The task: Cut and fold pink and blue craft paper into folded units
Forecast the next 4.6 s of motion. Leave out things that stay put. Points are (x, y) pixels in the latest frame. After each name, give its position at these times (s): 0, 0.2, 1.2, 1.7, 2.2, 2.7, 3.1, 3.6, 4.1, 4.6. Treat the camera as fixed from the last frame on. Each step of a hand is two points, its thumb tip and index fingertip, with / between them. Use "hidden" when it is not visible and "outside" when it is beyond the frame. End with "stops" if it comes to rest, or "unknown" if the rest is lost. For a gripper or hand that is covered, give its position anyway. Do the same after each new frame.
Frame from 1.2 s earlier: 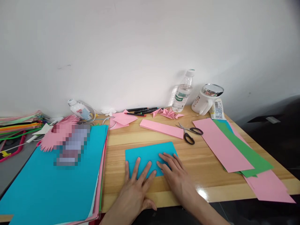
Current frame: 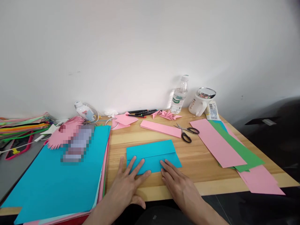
folded blue craft paper: (153, 157) (153, 157) (154, 160) (153, 159) (146, 164) (143, 166) (145, 166) (145, 166) (151, 155) (153, 154)
left hand: (146, 213)/(151, 173) (133, 210)/(140, 174) (127, 183)/(131, 171) (139, 176)/(143, 168) (136, 171)/(135, 164) (143, 174)/(140, 156) (148, 182)/(147, 159) (143, 170)/(145, 157) (152, 148)/(154, 137) (148, 146)/(150, 134)
right hand: (166, 177)/(160, 172) (167, 176)/(160, 173) (185, 171)/(178, 167) (162, 151)/(155, 138) unknown

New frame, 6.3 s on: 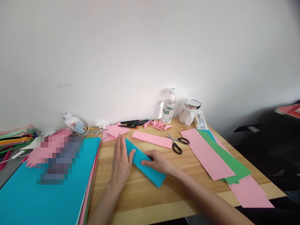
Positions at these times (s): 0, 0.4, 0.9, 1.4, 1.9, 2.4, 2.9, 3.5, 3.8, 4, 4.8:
folded blue craft paper: (142, 162) (146, 149) (145, 153) (143, 153) (141, 141) (139, 141) (137, 148) (138, 148) (139, 148) stops
left hand: (135, 149)/(127, 135) (145, 146)/(144, 154) (143, 146)/(146, 147) (141, 146)/(143, 146) (143, 147)/(145, 149) (145, 149)/(144, 155) (124, 140)/(128, 136) (130, 141)/(134, 145) (133, 144)/(135, 144) (134, 144)/(135, 142) (133, 144)/(131, 141)
right hand: (142, 162)/(145, 164) (146, 145)/(146, 150) (146, 145)/(144, 149) (147, 149)/(144, 148) (148, 147)/(146, 147) (148, 147)/(147, 149) (147, 149)/(147, 150) (149, 148)/(148, 150) (148, 148)/(148, 151) (148, 149)/(151, 154) (150, 146)/(150, 144)

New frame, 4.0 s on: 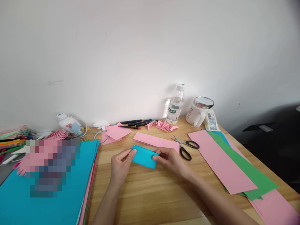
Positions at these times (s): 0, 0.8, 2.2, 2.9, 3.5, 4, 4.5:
left hand: (137, 151)/(137, 148) (135, 151)/(133, 146) (133, 152)/(131, 149) stops
right hand: (153, 157)/(157, 162) (156, 154)/(156, 151) (157, 152)/(159, 151) (160, 150)/(162, 155) (156, 150)/(157, 152) (155, 151)/(160, 155) (155, 156)/(155, 154)

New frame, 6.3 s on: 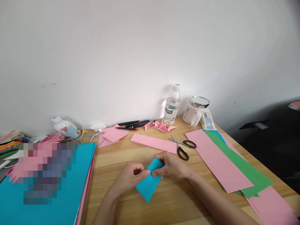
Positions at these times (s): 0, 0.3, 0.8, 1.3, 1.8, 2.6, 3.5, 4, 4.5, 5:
folded blue craft paper: (150, 179) (149, 170) (154, 181) (147, 165) (140, 156) (110, 152) stops
folded pink paper strip: (154, 143) (154, 143) (154, 143) (154, 143) (154, 143) (149, 139) (150, 170) (155, 176) (149, 160) (145, 160)
left hand: (151, 171)/(143, 179) (149, 164)/(138, 173) (155, 171)/(142, 179) (144, 159)/(135, 172) (137, 154)/(132, 168) (121, 146)/(125, 150) (147, 160)/(146, 161) (145, 161)/(149, 162) (138, 157)/(140, 149) (136, 154)/(138, 147)
right hand: (152, 174)/(156, 170) (154, 152)/(153, 157) (152, 158)/(156, 163) (149, 160)/(154, 165) (147, 163)/(151, 168) (163, 147)/(158, 145) (150, 155)/(153, 160) (151, 155)/(152, 158) (150, 157)/(154, 161) (149, 159)/(153, 162)

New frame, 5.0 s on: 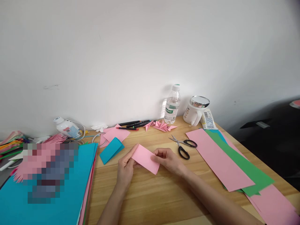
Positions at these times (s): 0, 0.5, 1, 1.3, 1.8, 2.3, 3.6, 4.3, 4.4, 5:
folded pink paper strip: (146, 159) (147, 157) (147, 157) (147, 157) (148, 156) (147, 156) (145, 158) (146, 159) (142, 156) (139, 153)
left hand: (137, 154)/(139, 147) (139, 157)/(140, 143) (142, 156)/(142, 151) (142, 157)/(142, 152) (144, 159)/(145, 152) (142, 157)/(143, 152) (142, 156)/(139, 152) (141, 155)/(139, 152) (139, 153)/(137, 151) (135, 151)/(134, 148)
right hand: (151, 158)/(154, 161) (154, 157)/(152, 159) (154, 151)/(154, 147) (155, 150)/(154, 147) (157, 148)/(153, 143) (157, 149)/(153, 144) (156, 153)/(149, 147) (155, 152)/(150, 147) (154, 153)/(150, 146) (153, 154)/(150, 155)

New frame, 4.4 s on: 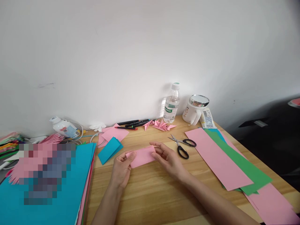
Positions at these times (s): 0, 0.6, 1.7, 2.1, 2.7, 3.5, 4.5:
folded pink paper strip: (141, 157) (138, 153) (140, 172) (142, 178) (144, 167) (147, 152) (147, 150)
left hand: (137, 153)/(136, 151) (133, 151)/(133, 148) (142, 158)/(144, 151) (144, 159)/(146, 162) (143, 157)/(143, 152) (144, 156)/(145, 153) (141, 156)/(144, 153)
right hand: (153, 153)/(148, 146) (152, 154)/(149, 156) (148, 159)/(147, 167) (149, 161)/(147, 168) (150, 154)/(149, 161) (156, 146)/(152, 148) (158, 146)/(154, 148)

